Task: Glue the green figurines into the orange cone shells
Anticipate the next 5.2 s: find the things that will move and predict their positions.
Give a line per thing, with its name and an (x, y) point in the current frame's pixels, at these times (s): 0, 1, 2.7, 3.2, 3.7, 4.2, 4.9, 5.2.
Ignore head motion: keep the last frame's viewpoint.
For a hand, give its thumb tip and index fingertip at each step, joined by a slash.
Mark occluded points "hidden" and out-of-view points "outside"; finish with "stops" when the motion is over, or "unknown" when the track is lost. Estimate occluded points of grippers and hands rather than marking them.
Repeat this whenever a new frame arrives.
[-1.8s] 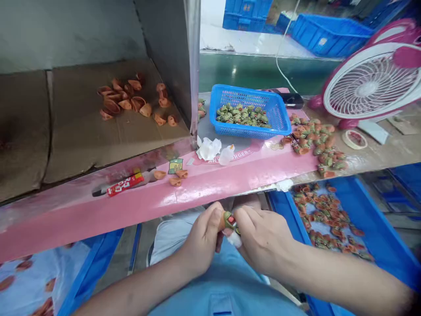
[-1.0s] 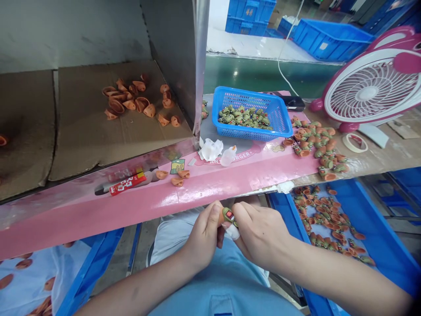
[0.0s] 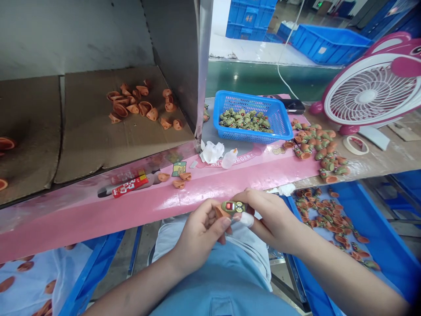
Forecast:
green figurine in orange cone shell: (230, 208) (225, 205) (215, 215) (215, 215) (214, 215) stops
clear plastic glue bottle: (229, 159) (229, 159) (276, 256) (268, 252) (265, 249) (263, 249) (260, 247) (259, 248)
left hand: (232, 215)/(228, 219) (224, 211)/(225, 219) (212, 222)/(211, 220) stops
right hand: (238, 215)/(231, 208) (236, 207)/(231, 195) (282, 284)/(278, 233) (266, 268)/(268, 229) (263, 265)/(267, 231) (262, 264)/(265, 233) (261, 265)/(266, 229) (258, 269)/(265, 230)

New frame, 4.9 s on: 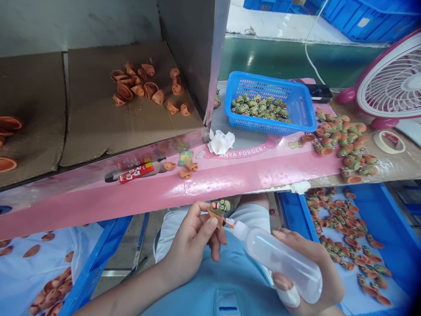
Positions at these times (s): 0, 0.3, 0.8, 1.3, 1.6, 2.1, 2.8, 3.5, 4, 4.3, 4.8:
green figurine in orange cone shell: (218, 207) (219, 208) (220, 208) (219, 209) (219, 208) (218, 207) (189, 190) (208, 190) (237, 209) (231, 213) (234, 222)
clear plastic glue bottle: (279, 260) (278, 260) (276, 262) (274, 261) (273, 260) (270, 260) (293, 211) (254, 146) stops
left hand: (216, 217)/(218, 218) (216, 216)/(217, 215) (217, 216)/(216, 216) (216, 217)/(216, 217) (217, 215)/(216, 216) (215, 216)/(215, 217) (190, 193)/(191, 202) (205, 190)/(204, 203) (229, 203)/(227, 214) (224, 196)/(228, 224) (226, 198)/(229, 228)
right hand: (273, 273)/(282, 234) (270, 277)/(280, 235) (272, 281)/(280, 235) (267, 272)/(277, 235) (267, 273)/(276, 237) (264, 277)/(275, 235) (293, 217)/(293, 200) (247, 154)/(256, 143) (240, 218)/(236, 199) (235, 224)/(233, 203) (236, 234)/(244, 234)

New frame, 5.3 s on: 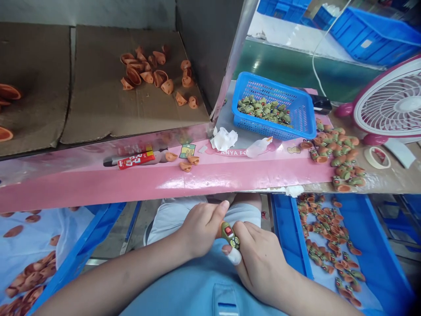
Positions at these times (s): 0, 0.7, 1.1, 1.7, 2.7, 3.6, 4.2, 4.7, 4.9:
green figurine in orange cone shell: (228, 233) (226, 246) (227, 248) (218, 181) (217, 182) hidden hidden hidden hidden
left hand: (228, 201)/(216, 228) (230, 203)/(218, 236) (232, 205)/(219, 237) (219, 159)/(212, 175) (219, 158)/(214, 177) unknown
right hand: (227, 244)/(233, 246) (223, 261)/(232, 259) (222, 265)/(232, 263) (219, 185)/(221, 189) (216, 188)/(214, 189) unknown

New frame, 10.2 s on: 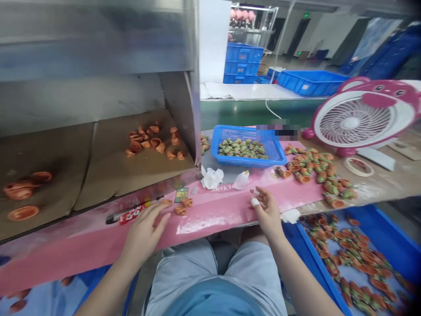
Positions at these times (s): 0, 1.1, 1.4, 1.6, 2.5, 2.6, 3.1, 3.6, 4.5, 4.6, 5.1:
clear plastic glue bottle: (242, 180) (252, 194) (267, 243) (288, 266) (257, 289) (255, 287) (260, 294) stops
empty orange cone shell: (180, 210) (192, 233) (195, 241) (214, 256) (213, 260) (213, 261) (213, 262) (213, 262) (213, 259) (212, 258) (211, 257)
left hand: (169, 216)/(170, 207) (169, 220)/(178, 214) (194, 236)/(195, 232) (216, 251)/(214, 247) (218, 254)/(215, 254) (217, 255)/(215, 253) (214, 256)/(213, 255) (213, 257)/(213, 256) (213, 256)/(211, 254) (213, 255)/(210, 254) (213, 252)/(209, 251)
right hand: (252, 198)/(256, 187) (250, 198)/(255, 192) (263, 247)/(264, 231) (279, 274)/(279, 249) (251, 302)/(253, 268) (251, 299)/(253, 267) (256, 308)/(256, 269) (257, 303)/(254, 270) (254, 302)/(253, 271) (255, 301)/(254, 271) (256, 305)/(255, 271)

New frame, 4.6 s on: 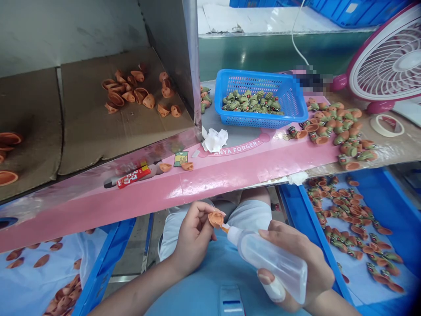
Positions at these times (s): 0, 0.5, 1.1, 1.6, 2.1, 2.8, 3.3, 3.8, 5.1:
clear plastic glue bottle: (270, 262) (271, 259) (272, 254) (272, 250) (269, 253) (269, 259) (265, 254) (269, 252) (222, 148)
right hand: (265, 263)/(265, 236) (264, 264)/(266, 235) (266, 255)/(268, 232) (265, 254)/(267, 230) (262, 256)/(264, 231) (262, 262)/(264, 237) (260, 260)/(262, 237) (264, 255)/(263, 233) (228, 162)/(229, 140)

